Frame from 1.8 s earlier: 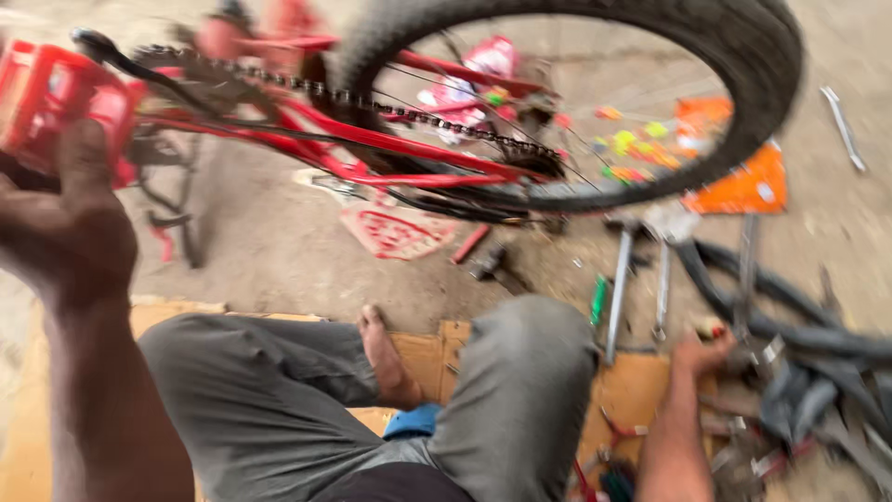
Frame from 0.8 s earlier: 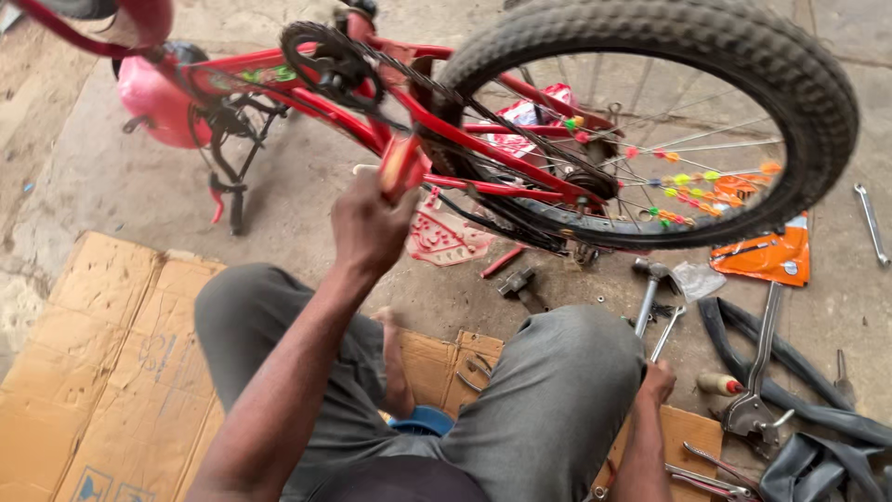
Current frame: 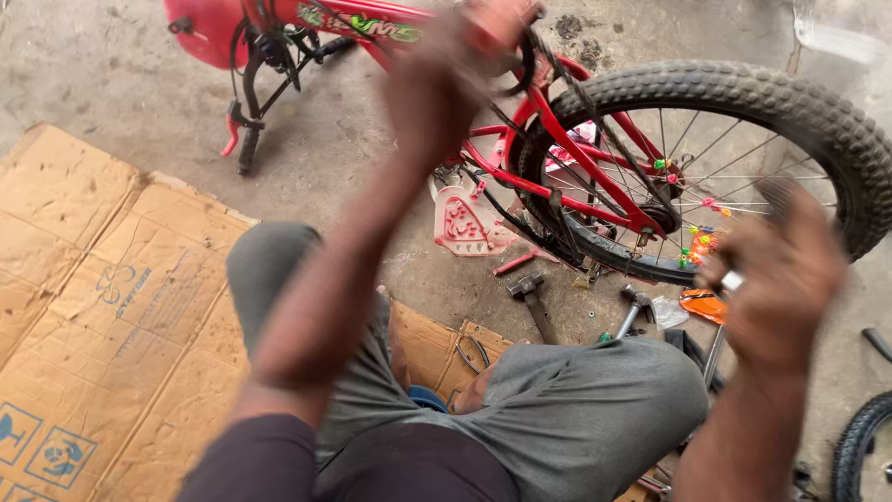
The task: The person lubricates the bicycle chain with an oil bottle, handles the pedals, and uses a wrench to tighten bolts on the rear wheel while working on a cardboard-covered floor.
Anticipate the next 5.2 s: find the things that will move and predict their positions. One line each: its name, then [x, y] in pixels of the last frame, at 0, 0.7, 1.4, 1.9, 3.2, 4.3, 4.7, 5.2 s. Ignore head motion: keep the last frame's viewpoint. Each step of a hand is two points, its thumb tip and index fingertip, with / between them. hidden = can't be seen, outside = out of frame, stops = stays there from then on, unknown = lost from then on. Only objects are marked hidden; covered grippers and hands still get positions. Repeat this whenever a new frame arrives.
silver ring wrench: [746, 265] [600, 34] [619, 41] [553, 85] [622, 67] outside outside [574, 41]
red bicycle pedal and crank: [495, 28] [563, 158] [471, 40] [411, 102] [516, 41] [410, 59] [435, 131] [535, 178]
left hand: [481, 78]/[456, 77] [567, 183]/[547, 178] [470, 71]/[440, 75] [418, 122]/[391, 118] [517, 74]/[488, 80] [418, 85]/[391, 86] [445, 149]/[427, 151] [537, 206]/[517, 201]
right hand: [738, 226]/[750, 199] [588, 75]/[569, 40] [593, 89]/[581, 60] [580, 110]/[573, 85] [604, 69]/[598, 34] [566, 4]/outside [600, 19]/outside [600, 31]/[591, 32]

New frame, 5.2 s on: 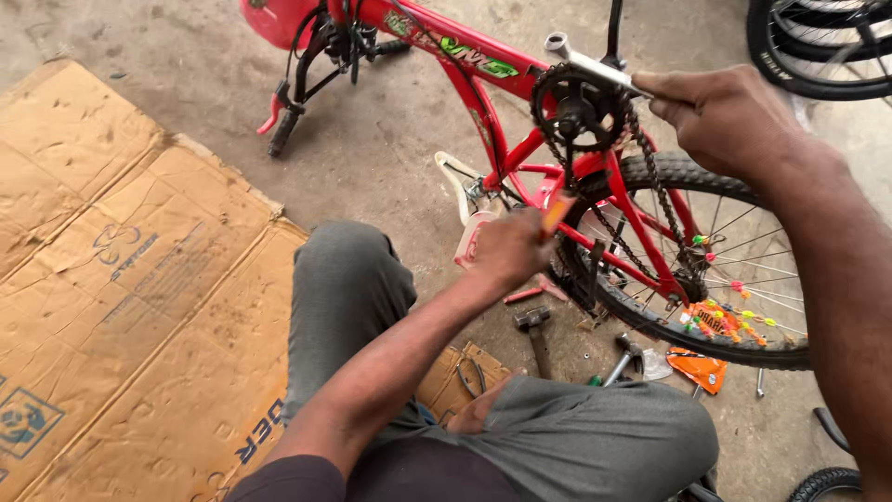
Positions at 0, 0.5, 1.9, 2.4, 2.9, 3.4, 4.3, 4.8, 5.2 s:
silver ring wrench: [634, 85] [665, 68] [669, 229] [615, 361] [607, 351] outside [600, 388] [594, 394] [594, 414]
red bicycle pedal and crank: [556, 213] [635, 187] [430, 146] [485, 236] [529, 106] [501, 234] [530, 263] stops
left hand: [552, 242]/[532, 232] [634, 218]/[609, 205] [413, 174]/[403, 166] [464, 258]/[445, 240] [493, 123]/[453, 112] [474, 250]/[442, 233] [511, 270]/[514, 240] [592, 151]/[595, 149] [599, 229]/[592, 227]
right hand: [668, 88]/[657, 86] [686, 103]/[673, 84] [607, 267]/[618, 245] [597, 383]/[623, 369] [599, 392]/[613, 379] outside [597, 384]/[600, 388] [600, 399]/[590, 403] [603, 426]/[586, 440]

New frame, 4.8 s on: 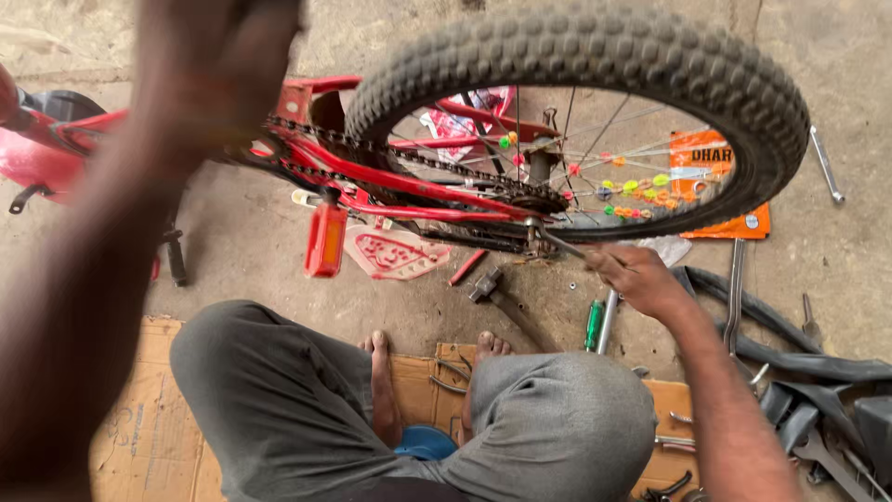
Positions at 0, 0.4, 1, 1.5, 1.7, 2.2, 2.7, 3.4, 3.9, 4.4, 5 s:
silver ring wrench: [585, 255] [610, 268] [594, 252] [579, 238] [568, 246] [620, 237] [595, 220] [585, 243] [584, 235] [596, 238] [587, 236]
red bicycle pedal and crank: [325, 241] [325, 241] [325, 241] [325, 241] [325, 241] [325, 241] [325, 241] [38, 111] [179, 108] [98, 77] [245, 212]
left hand: [299, 61]/[303, 54] [427, 113]/[432, 111] [431, 83]/[438, 77] [414, 85]/[418, 79] [407, 95]/[411, 87] [427, 94]/[429, 79] [385, 49]/[367, 22] [98, 136]/[39, 102] [126, 133]/[73, 93] [166, 144]/[116, 114] [278, 198]/[236, 169]
right hand: [590, 257]/[591, 264] [620, 275]/[620, 295] [494, 201]/[476, 201] [593, 235]/[595, 230] [565, 242]/[569, 240] [572, 242]/[605, 244] [566, 225]/[590, 232] [561, 234]/[585, 240] [565, 231]/[586, 237] [573, 231]/[594, 235] [562, 231]/[583, 235]

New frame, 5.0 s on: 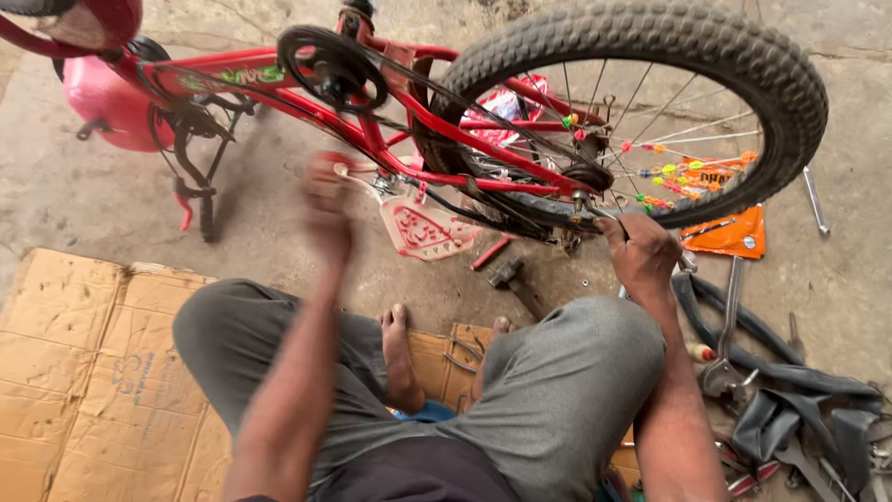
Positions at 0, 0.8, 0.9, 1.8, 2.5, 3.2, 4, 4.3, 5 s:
silver ring wrench: [624, 227] [629, 230] [632, 231] [645, 234] [632, 233] [653, 217] [703, 120] [724, 77] [684, 117]
red bicycle pedal and crank: [329, 174] [206, 99] [248, 144] [398, 189] stops
left hand: [355, 166]/[324, 137] [207, 106]/[184, 92] [255, 142]/[258, 135] [426, 145]/[437, 136] [436, 123]/[459, 133] [417, 113]/[458, 120] [418, 138]/[440, 145] [431, 131]/[453, 137] [413, 151]/[437, 155]
right hand: [602, 221]/[620, 227] [603, 221]/[620, 227] [603, 221]/[620, 225] [621, 227]/[639, 233] [623, 232]/[633, 238] [616, 216]/[648, 226] [732, 138]/[737, 133] [728, 91]/[718, 87] [653, 130]/[632, 134]

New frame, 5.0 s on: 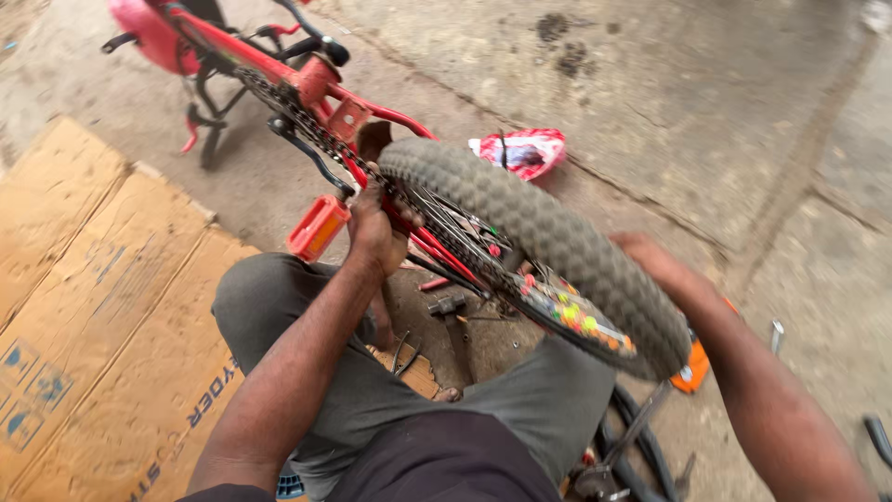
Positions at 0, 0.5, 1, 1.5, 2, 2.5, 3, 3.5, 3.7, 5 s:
silver ring wrench: [624, 268] [602, 272] [586, 268] [511, 242] [586, 188] [634, 101] [620, 127] [564, 225] [560, 238] hidden
left hand: [369, 172]/[391, 185] [385, 204]/[404, 196] [378, 184]/[412, 185] [353, 179]/[395, 176] [356, 176]/[385, 187] [366, 174]/[385, 199] [365, 174]/[377, 202] [364, 183]/[376, 203] [370, 186]/[383, 202] [387, 191]/[388, 187]
right hand: [604, 257]/[590, 247] [611, 286]/[595, 264] [594, 282]/[584, 260] [492, 232]/[485, 228] [590, 202]/[585, 177] [609, 216]/[606, 216] [617, 166]/[610, 148] [567, 236]/[558, 219] [560, 243]/[553, 223] [653, 293]/[638, 280]

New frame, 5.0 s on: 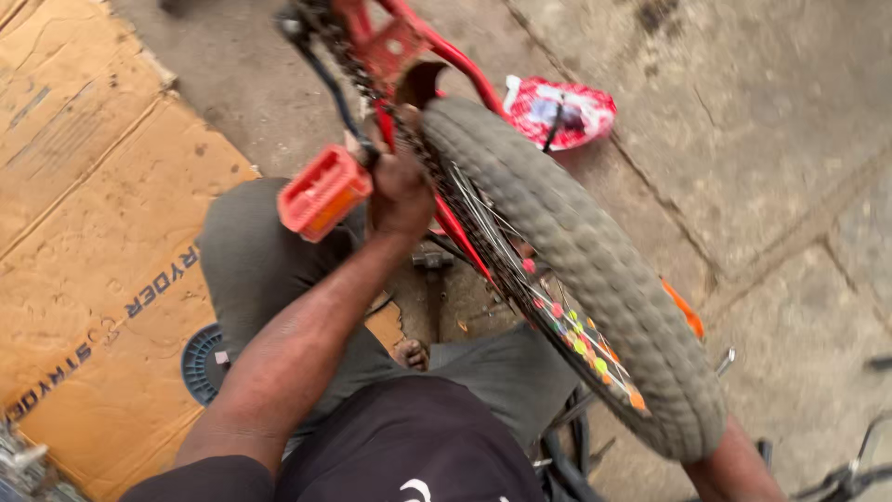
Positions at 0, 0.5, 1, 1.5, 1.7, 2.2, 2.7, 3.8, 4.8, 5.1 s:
silver ring wrench: hidden hidden hidden hidden hidden [748, 364] [539, 419] [509, 366] stops
red bicycle pedal and crank: [323, 192] [323, 192] [323, 192] [323, 192] [323, 192] [330, 209] [301, 230] outside [326, 175] [237, 154]
left hand: [409, 157]/[412, 151] [425, 131]/[428, 133] [401, 109]/[410, 118] [412, 111]/[404, 91] [418, 126]/[405, 103] [393, 180]/[388, 161] [315, 214]/[307, 179] outside [354, 146]/[369, 156] [300, 142]/[311, 117]
right hand: [674, 388]/[661, 360] [641, 322]/[634, 303] [608, 273]/[603, 259] [597, 272]/[595, 263] [596, 260]/[594, 252] [749, 364]/[737, 350] [528, 419]/[534, 411] [483, 343]/[492, 340] [488, 337]/[500, 336] [496, 330]/[502, 327]

